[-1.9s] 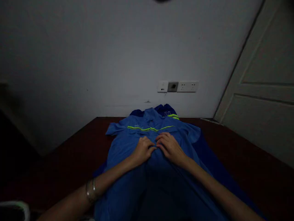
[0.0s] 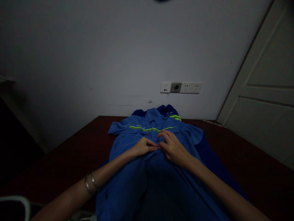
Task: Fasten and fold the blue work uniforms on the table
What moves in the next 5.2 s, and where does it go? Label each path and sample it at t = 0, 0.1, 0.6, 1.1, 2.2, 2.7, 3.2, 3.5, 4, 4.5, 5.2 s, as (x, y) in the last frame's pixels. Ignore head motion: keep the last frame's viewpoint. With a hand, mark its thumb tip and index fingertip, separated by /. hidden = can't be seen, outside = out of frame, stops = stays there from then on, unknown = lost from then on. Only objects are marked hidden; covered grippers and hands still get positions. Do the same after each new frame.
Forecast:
left hand: (158, 150)/(159, 150) (159, 150)/(160, 150) (159, 146)/(159, 144) (159, 145)/(158, 145) (159, 143)/(159, 142) (159, 142)/(158, 141) (159, 141)/(158, 140) (157, 137)/(157, 136) (145, 150)/(144, 148) (143, 139)/(141, 141) (144, 138)/(144, 135)
right hand: (163, 146)/(159, 148) (162, 146)/(159, 148) (162, 142)/(159, 142) (163, 145)/(160, 144) (166, 143)/(162, 144) (164, 142)/(161, 139) (162, 142)/(159, 138) (162, 140)/(158, 137) (161, 135)/(159, 133) (156, 147)/(155, 132) (157, 141)/(154, 131)

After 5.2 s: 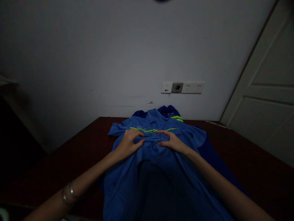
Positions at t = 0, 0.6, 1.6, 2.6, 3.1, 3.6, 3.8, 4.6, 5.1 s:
left hand: (144, 141)/(145, 138) (142, 153)/(143, 152) (142, 136)/(143, 137) (154, 146)/(156, 143) (150, 136)/(150, 135) (149, 136)/(150, 136) (145, 132)/(147, 132) (157, 141)/(160, 141) (157, 145)/(159, 145)
right hand: (158, 144)/(155, 133) (160, 145)/(157, 134) (158, 159)/(156, 148) (162, 147)/(155, 146) (162, 165)/(155, 161) (160, 165)/(160, 165) (162, 155)/(162, 153) (165, 134)/(166, 132) (163, 141)/(163, 138)

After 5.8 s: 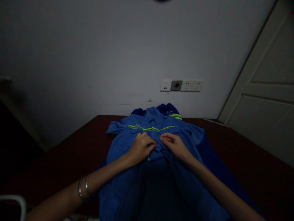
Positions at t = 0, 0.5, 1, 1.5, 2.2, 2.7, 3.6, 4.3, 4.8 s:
left hand: (155, 145)/(157, 146) (154, 146)/(155, 145) (153, 146)/(155, 138) (155, 147)/(157, 146) (156, 145)/(156, 146) (154, 148)/(156, 146) (160, 153)/(158, 150) (156, 152)/(156, 152) (155, 155)/(157, 154)
right hand: (160, 139)/(159, 139) (157, 148)/(156, 144) (157, 149)/(155, 144) (160, 147)/(157, 143) (162, 150)/(155, 149) (162, 151)/(157, 146) (158, 147)/(157, 148) (158, 147)/(158, 148) (158, 150)/(158, 152)

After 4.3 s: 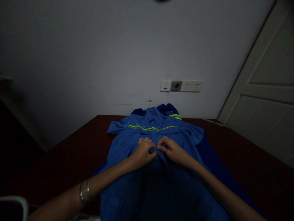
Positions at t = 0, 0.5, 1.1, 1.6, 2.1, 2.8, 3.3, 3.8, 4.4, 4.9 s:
light blue work shirt with reflective stripe: (155, 155) (155, 155) (156, 155) (155, 153) (154, 144) (152, 143) (151, 144) (151, 143) (151, 138) (151, 138)
left hand: (156, 152)/(156, 152) (156, 154)/(158, 153) (158, 153)/(159, 153) (155, 156)/(159, 152) (141, 121)/(143, 121) (132, 116)/(133, 115) (135, 117)/(134, 117) (134, 115)/(135, 115) (133, 102)/(131, 103) (137, 111)/(137, 111)
right hand: (158, 147)/(158, 148) (158, 149)/(159, 152) (160, 152)/(162, 155) (160, 153)/(159, 151) (168, 121)/(168, 123) (165, 115)/(165, 115) (161, 116)/(162, 116) (163, 115)/(164, 116) (166, 103)/(167, 104) (167, 108)/(166, 108)

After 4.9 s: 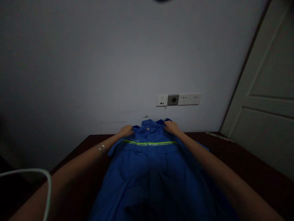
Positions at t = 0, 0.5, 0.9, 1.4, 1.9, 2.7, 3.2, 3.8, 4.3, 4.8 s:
light blue work shirt with reflective stripe: (151, 166) (153, 175) (155, 182) (155, 185) (156, 194) (156, 188) (156, 185) (155, 186) (157, 188) (156, 191)
left hand: (132, 132)/(133, 131) outside outside outside outside unknown
right hand: (165, 126)/(165, 126) (212, 196)/(209, 199) outside outside outside outside (212, 188)/(218, 192) (211, 175)/(217, 183) (220, 179)/(223, 181) outside

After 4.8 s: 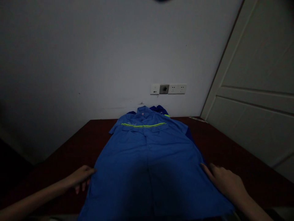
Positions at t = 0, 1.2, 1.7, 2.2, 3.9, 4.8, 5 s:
light blue work shirt with reflective stripe: (148, 155) (147, 155) (147, 150) (145, 144) (147, 139) (147, 135) (147, 134)
left hand: (100, 169)/(94, 178) (96, 179)/(93, 175) (91, 176)/(96, 166) (108, 126)/(107, 127) (120, 116)/(118, 115) (139, 103)/(139, 105) (140, 102)/(139, 103)
right hand: (203, 168)/(210, 172) (208, 170)/(210, 170) (198, 152)/(198, 152) (179, 125)/(180, 122) (171, 113)/(169, 112) (153, 104)/(154, 104) (153, 102)/(153, 102)

